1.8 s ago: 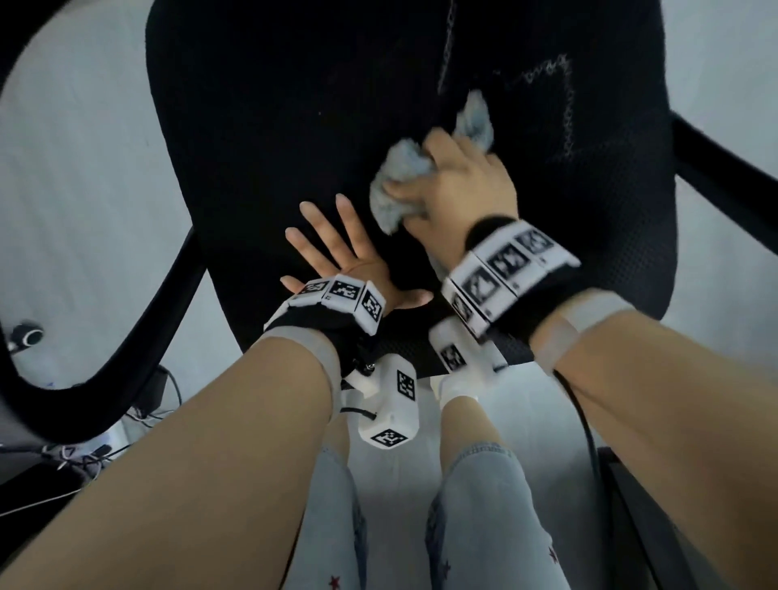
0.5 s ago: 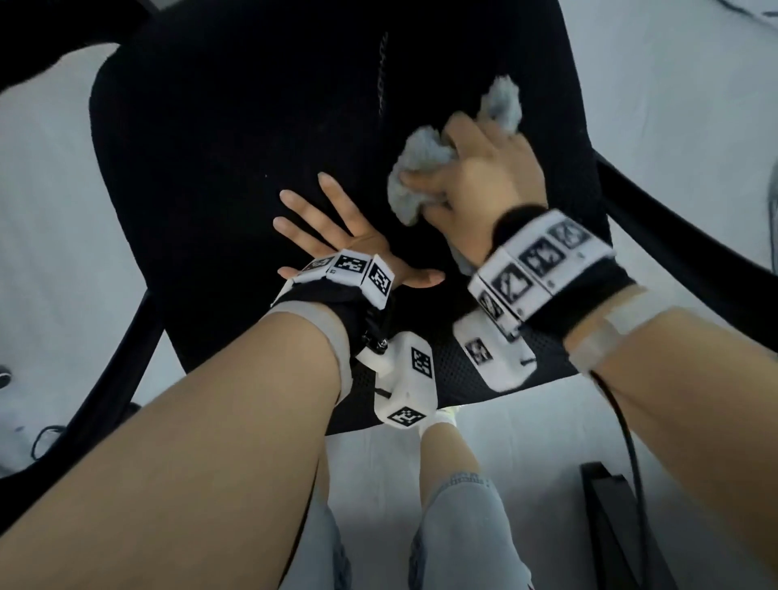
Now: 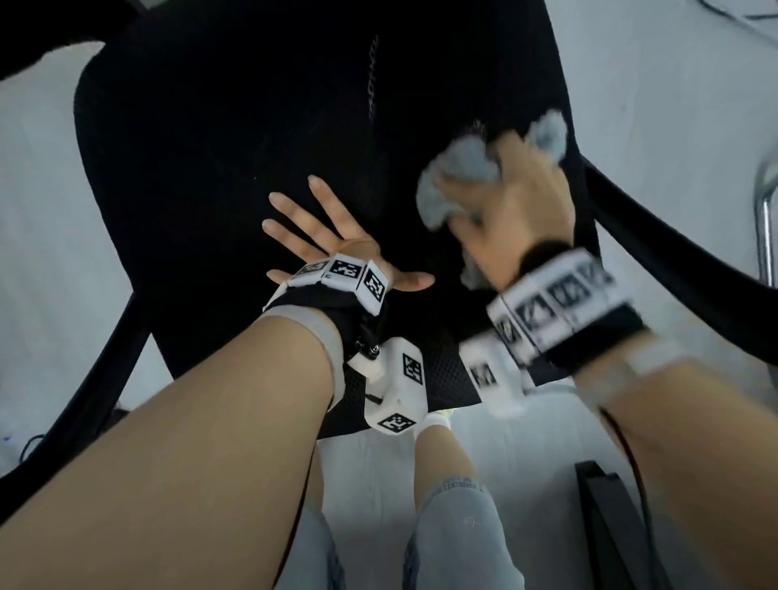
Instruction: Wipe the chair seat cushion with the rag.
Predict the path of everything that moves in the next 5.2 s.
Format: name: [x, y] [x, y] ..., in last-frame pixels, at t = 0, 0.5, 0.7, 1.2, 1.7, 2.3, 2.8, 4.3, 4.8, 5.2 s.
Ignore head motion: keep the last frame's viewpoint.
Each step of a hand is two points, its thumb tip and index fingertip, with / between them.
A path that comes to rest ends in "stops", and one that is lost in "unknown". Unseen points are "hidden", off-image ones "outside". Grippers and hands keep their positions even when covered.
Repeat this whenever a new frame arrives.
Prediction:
light blue rag: [474, 173] [495, 182] [489, 152] [503, 131] [477, 149] [455, 188] [372, 135] [254, 189] [219, 176] [219, 186]
right hand: [448, 209]/[433, 176] [462, 206]/[459, 174] [461, 174]/[459, 139] [469, 149]/[476, 127] [450, 174]/[443, 136] [429, 228]/[415, 195] [364, 180]/[356, 140] [252, 216]/[238, 180] [215, 206]/[198, 169] [222, 218]/[187, 177]

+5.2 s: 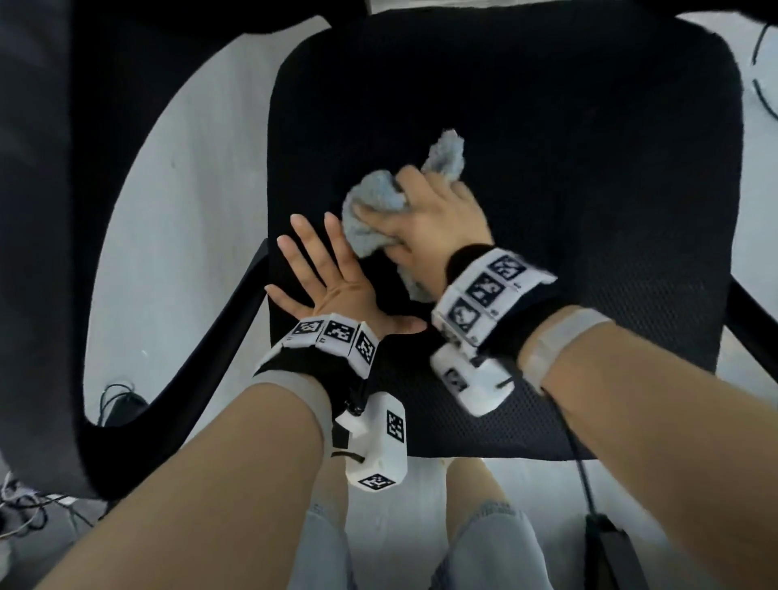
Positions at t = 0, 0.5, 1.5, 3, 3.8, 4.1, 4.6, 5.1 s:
light blue rag: [389, 201] [423, 208] [568, 206] [578, 190] [513, 176] [318, 227] [367, 279] [372, 310]
black office chair: [504, 219] [495, 225] [486, 224] [501, 207] [491, 233] [496, 230] stops
left hand: [431, 295]/[323, 212] [434, 301]/[326, 219] [437, 319]/[325, 224] [513, 270]/[426, 157] [380, 324]/[277, 234] [357, 346]/[270, 267] [349, 355]/[273, 269] [342, 353]/[271, 266]
right hand: [385, 232]/[358, 186] [414, 231]/[396, 186] [545, 227]/[569, 187] [550, 210]/[552, 167] [488, 194]/[499, 152] [314, 251]/[292, 207] [366, 299]/[342, 258] [373, 359]/[339, 318]

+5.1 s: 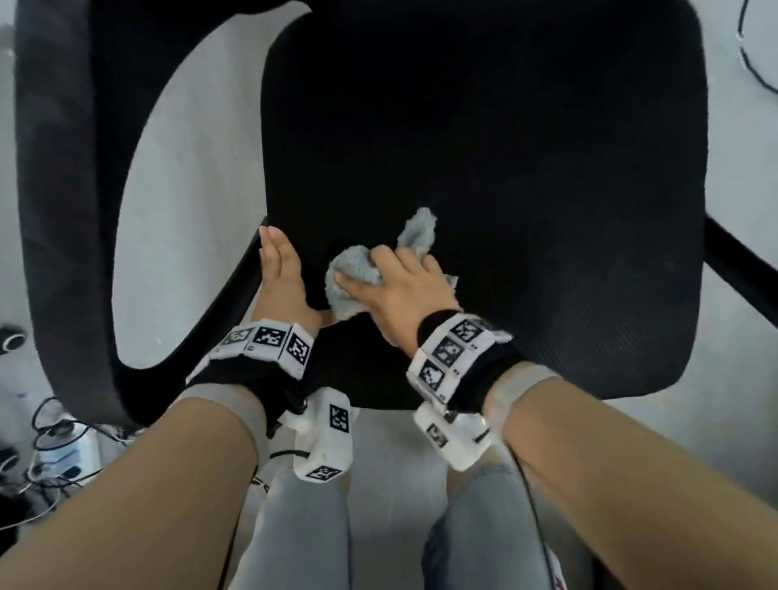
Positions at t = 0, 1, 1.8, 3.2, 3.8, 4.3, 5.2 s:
light blue rag: [367, 268] [500, 275] [480, 258] [440, 256] [364, 314] [388, 227] [427, 176]
black office chair: [484, 189] [481, 226] [469, 216] [474, 188] [477, 190] [473, 180] [481, 178]
left hand: [341, 311]/[272, 231] [332, 351]/[268, 299] [333, 354]/[272, 300] [324, 349]/[266, 294] [328, 354]/[266, 295] [389, 315]/[281, 253] [389, 313]/[284, 251]
right hand: [369, 314]/[336, 275] [485, 305]/[489, 264] [462, 287]/[466, 246] [436, 277]/[447, 245] [364, 341]/[337, 303] [395, 244]/[385, 201] [428, 202]/[434, 155]

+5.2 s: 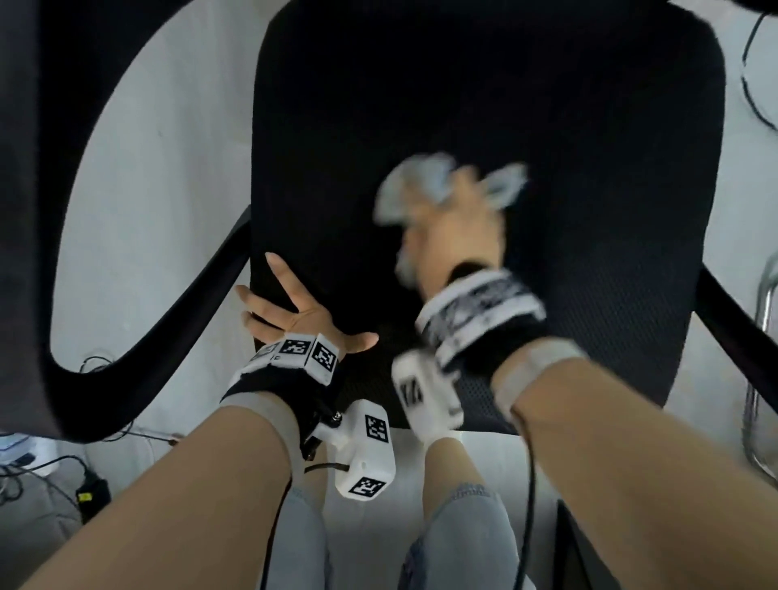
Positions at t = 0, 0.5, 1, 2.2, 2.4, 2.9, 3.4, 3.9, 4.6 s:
light blue rag: [428, 189] [406, 158] [427, 247] [462, 369] [617, 369] [562, 405] [544, 407] [586, 373] [619, 366]
black office chair: [484, 195] [480, 203] [476, 216] [488, 261] [483, 283] [489, 284] [486, 285] [488, 278] [488, 275]
left hand: [376, 326]/[268, 255] [371, 323]/[271, 255] [322, 363]/[264, 286] [361, 388]/[323, 297] [380, 398]/[326, 301] [402, 386]/[328, 300] [401, 381]/[328, 298] [415, 379]/[334, 310] [417, 372]/[333, 304]
right hand: [427, 216]/[437, 166] [404, 195]/[410, 144] [420, 283]/[434, 244] [459, 404]/[439, 360] [596, 389]/[608, 343] [548, 432]/[529, 399] [523, 424]/[503, 410] [564, 394]/[557, 355] [594, 380]/[609, 344]

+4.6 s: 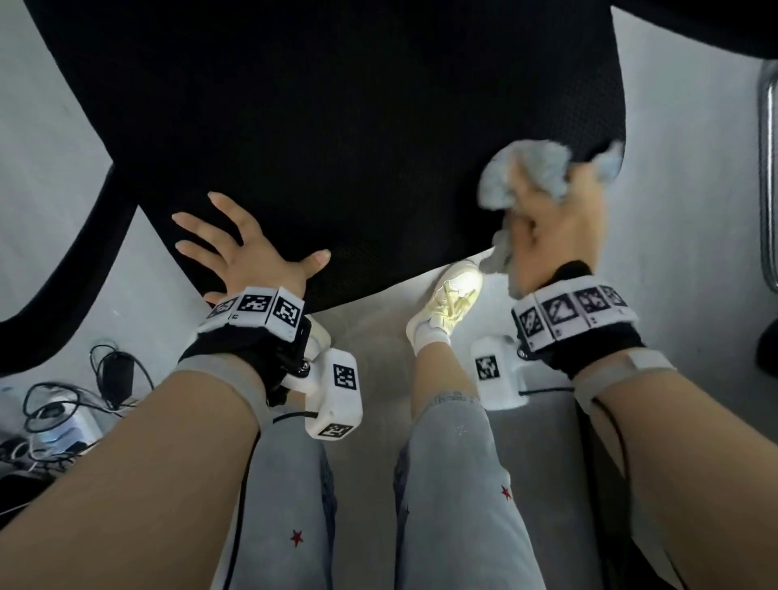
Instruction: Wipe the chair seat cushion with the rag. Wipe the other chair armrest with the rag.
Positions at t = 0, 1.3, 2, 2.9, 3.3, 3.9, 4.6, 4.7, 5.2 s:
light blue rag: [532, 176] [423, 154] [327, 114] outside outside outside outside outside outside
black office chair: [346, 103] [339, 50] [310, 12] outside outside outside outside outside outside
left hand: [330, 248]/[217, 196] [305, 253]/[200, 168] [279, 253]/[208, 174] outside outside outside outside outside outside
right hand: [510, 201]/[519, 157] [410, 178]/[408, 143] [336, 147]/[314, 100] outside outside outside outside outside outside

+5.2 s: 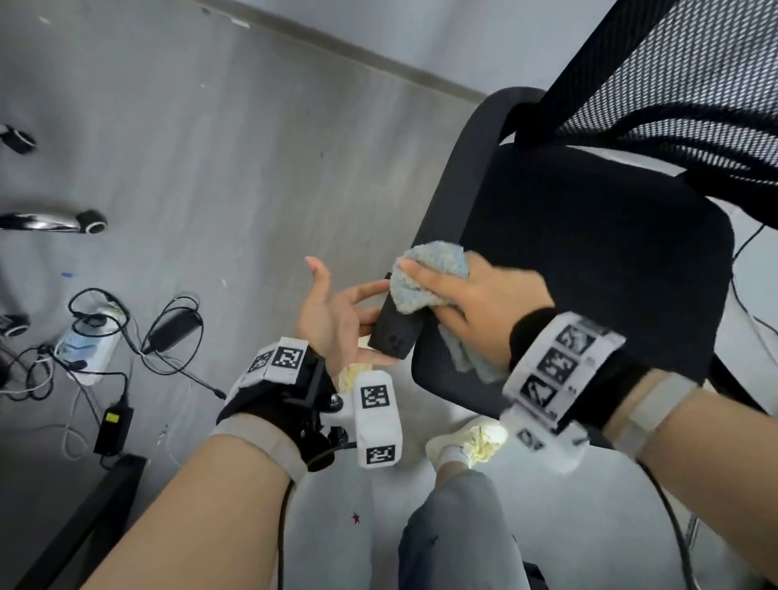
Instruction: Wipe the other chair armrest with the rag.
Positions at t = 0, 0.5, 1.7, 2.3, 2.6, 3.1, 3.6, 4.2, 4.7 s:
light blue rag: [432, 280] [398, 309] [397, 283] [539, 182] outside outside outside outside outside
black office chair: [583, 268] [584, 279] [594, 277] [625, 290] [698, 319] [748, 358] [701, 329] [683, 288] [676, 281]
left hand: [311, 256]/[396, 288] [309, 246]/[382, 271] [310, 233]/[376, 257] [392, 221]/[399, 245] [625, 251]/[627, 222] outside [768, 421]/[748, 443] [748, 409]/[751, 398] [733, 421]/[752, 404]
right hand: [423, 293]/[398, 248] [399, 323]/[365, 290] [389, 304]/[371, 258] [538, 175]/[549, 137] outside outside outside outside outside

